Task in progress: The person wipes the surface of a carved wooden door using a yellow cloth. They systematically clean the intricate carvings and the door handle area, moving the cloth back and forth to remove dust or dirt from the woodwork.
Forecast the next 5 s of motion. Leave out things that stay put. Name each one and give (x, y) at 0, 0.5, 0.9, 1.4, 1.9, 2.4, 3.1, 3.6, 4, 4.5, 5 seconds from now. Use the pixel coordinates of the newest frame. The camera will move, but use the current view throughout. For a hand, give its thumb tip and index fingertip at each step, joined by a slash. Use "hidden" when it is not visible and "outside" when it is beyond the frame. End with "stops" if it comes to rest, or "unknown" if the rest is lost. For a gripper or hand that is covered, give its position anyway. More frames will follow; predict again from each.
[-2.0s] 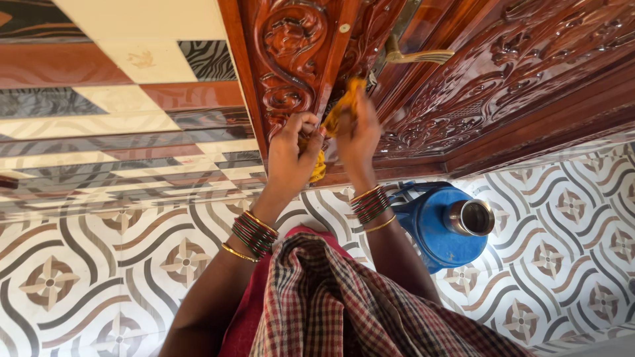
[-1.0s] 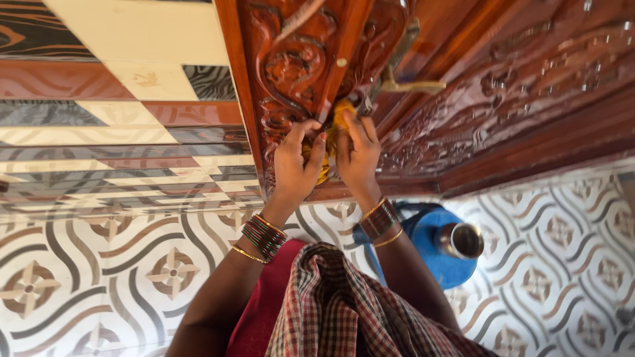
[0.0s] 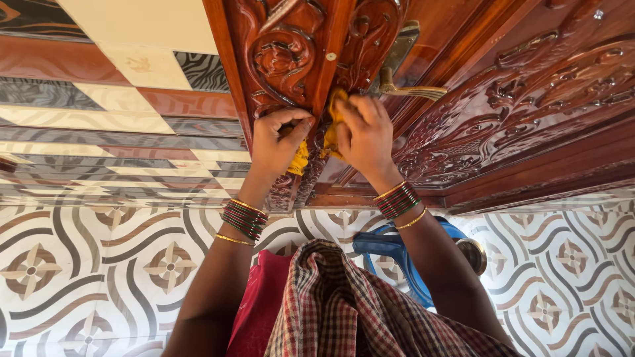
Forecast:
yellow cloth: (335, 121) (322, 159) (326, 111) (334, 114) (328, 133) (340, 96) (350, 108) (358, 122) (345, 145) (347, 135) (355, 127)
right hand: (340, 123)/(336, 106) (332, 144)/(325, 129) (322, 135)/(322, 124) (333, 122)/(339, 112) (324, 144)/(323, 138) (333, 114)/(336, 106) (346, 119)/(351, 107) (373, 117)/(379, 99) (365, 129)/(367, 121) (362, 124)/(367, 119) (366, 123)/(368, 118)

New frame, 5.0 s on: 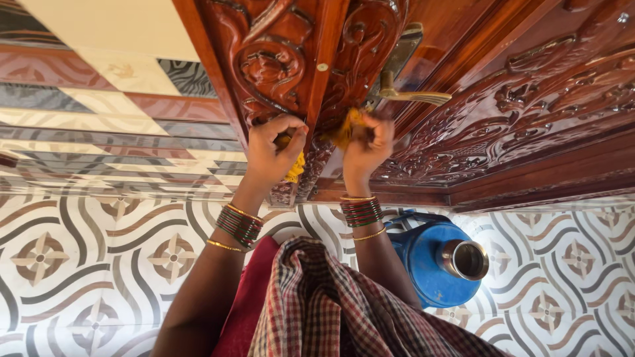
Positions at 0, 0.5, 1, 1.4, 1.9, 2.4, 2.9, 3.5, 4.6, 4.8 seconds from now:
yellow cloth: (346, 129) (344, 133) (338, 132) (333, 129) (333, 121) (323, 109) (326, 79) (348, 72) (375, 29) (406, 10)
yellow cloth: (295, 165) (292, 166) (291, 166) (290, 163) (287, 160) (271, 171) (253, 173) (321, 156) (340, 154) (338, 149)
left hand: (302, 131)/(302, 131) (301, 131)/(301, 132) (299, 131)/(300, 132) (296, 127)/(296, 128) (286, 126)/(285, 125) (275, 135)/(276, 132) (258, 136)/(260, 131) (327, 119)/(327, 114) (343, 113)/(343, 110) (341, 105)/(341, 101)
right hand: (358, 125)/(359, 120) (354, 133)/(353, 123) (347, 127)/(344, 123) (347, 133)/(343, 121) (330, 135)/(324, 128) (333, 109)/(330, 103) (340, 65)/(336, 62) (372, 56)/(369, 48) (386, 36)/(382, 26) outside

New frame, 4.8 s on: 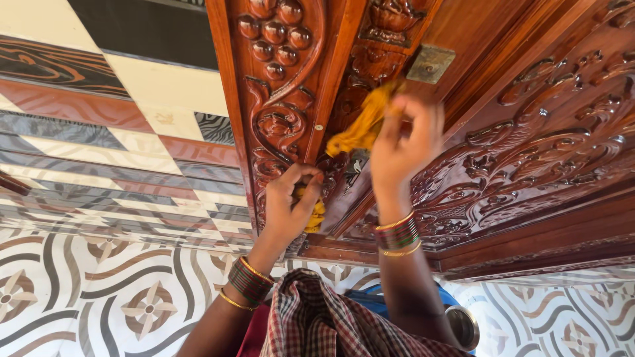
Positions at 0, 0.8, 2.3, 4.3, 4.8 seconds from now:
yellow cloth: (367, 117) (354, 138) (362, 27) hidden hidden
yellow cloth: (315, 213) (317, 190) (319, 200) (332, 197) (337, 198)
left hand: (319, 178)/(320, 175) (318, 149)/(319, 147) (319, 160)/(321, 156) (335, 156)/(341, 150) (342, 157)/(346, 151)
right hand: (384, 103)/(383, 99) (382, 119)/(381, 116) outside unknown

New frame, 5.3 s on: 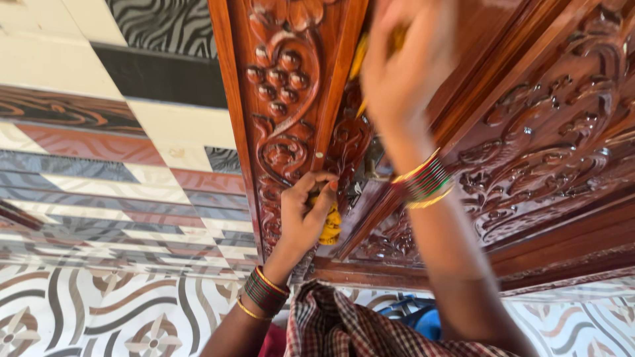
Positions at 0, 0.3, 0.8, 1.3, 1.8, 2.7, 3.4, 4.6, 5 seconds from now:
yellow cloth: hidden (335, 125) (328, 166) (315, 195) (313, 195) (312, 207) (315, 205) (316, 207) (329, 207)
yellow cloth: (329, 224) (327, 223) (295, 233) (284, 243) (269, 258) (278, 219) (266, 217) (249, 221) (249, 224)
left hand: (329, 187)/(334, 180) (325, 185)/(328, 181) (289, 198)/(292, 196) (282, 212)/(284, 209) (267, 227)/(270, 223) (274, 218)/(272, 213) (284, 227)/(289, 219) stops

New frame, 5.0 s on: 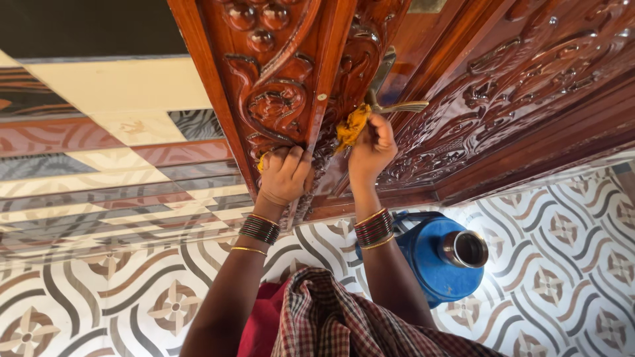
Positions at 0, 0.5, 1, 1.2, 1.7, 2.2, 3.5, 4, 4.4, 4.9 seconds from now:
yellow cloth: (353, 127) (358, 120) (368, 99) (385, 53) outside (376, 33) outside outside (347, 48) (357, 29)
yellow cloth: (263, 164) (269, 161) (279, 161) (281, 166) (287, 164) (287, 165) (252, 15) (254, 71) (258, 86) (316, 100)
left hand: (309, 162)/(308, 151) (317, 159)/(313, 148) (329, 156)/(324, 143) (331, 153)/(325, 143) (336, 150)/(329, 140) (338, 152)/(331, 145) outside (342, 75)/(339, 65) (334, 107)/(336, 82) (307, 99)/(312, 74)
right hand: (369, 116)/(368, 109) (376, 103)/(376, 100) (380, 96)/(378, 86) (400, 63)/(402, 42) (396, 37)/(400, 1) (381, 35)/(392, 7) outside outside (351, 40)/(357, 30) (356, 34)/(359, 39)

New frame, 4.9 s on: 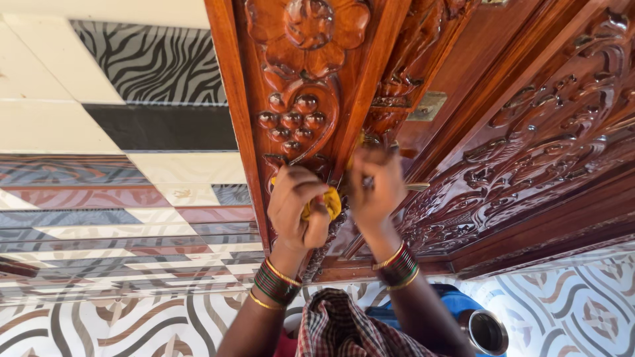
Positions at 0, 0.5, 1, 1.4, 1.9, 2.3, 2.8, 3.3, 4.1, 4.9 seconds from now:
yellow cloth: (359, 151) (360, 154) (370, 130) (360, 151) (351, 163) (375, 127) (383, 124) (392, 141) (364, 143) (363, 175)
yellow cloth: (325, 203) (331, 205) (329, 209) (328, 207) (326, 207) (329, 214) (340, 205) (350, 209) stops
left hand: (319, 201)/(323, 187) (329, 209)/(332, 192) (326, 212)/(330, 192) (325, 212)/(328, 190) (321, 208)/(325, 189) (322, 211)/(329, 193) (332, 205)/(336, 186) (344, 206)/(347, 191) stops
right hand: (359, 153)/(360, 158) (363, 149)/(364, 154) (385, 112)/(386, 120) (371, 125)/(374, 134) (351, 173)/(353, 178) (377, 134)/(380, 140) (389, 111)/(393, 117) (407, 135)/(409, 135) (358, 163)/(360, 156) (373, 177)/(371, 168)

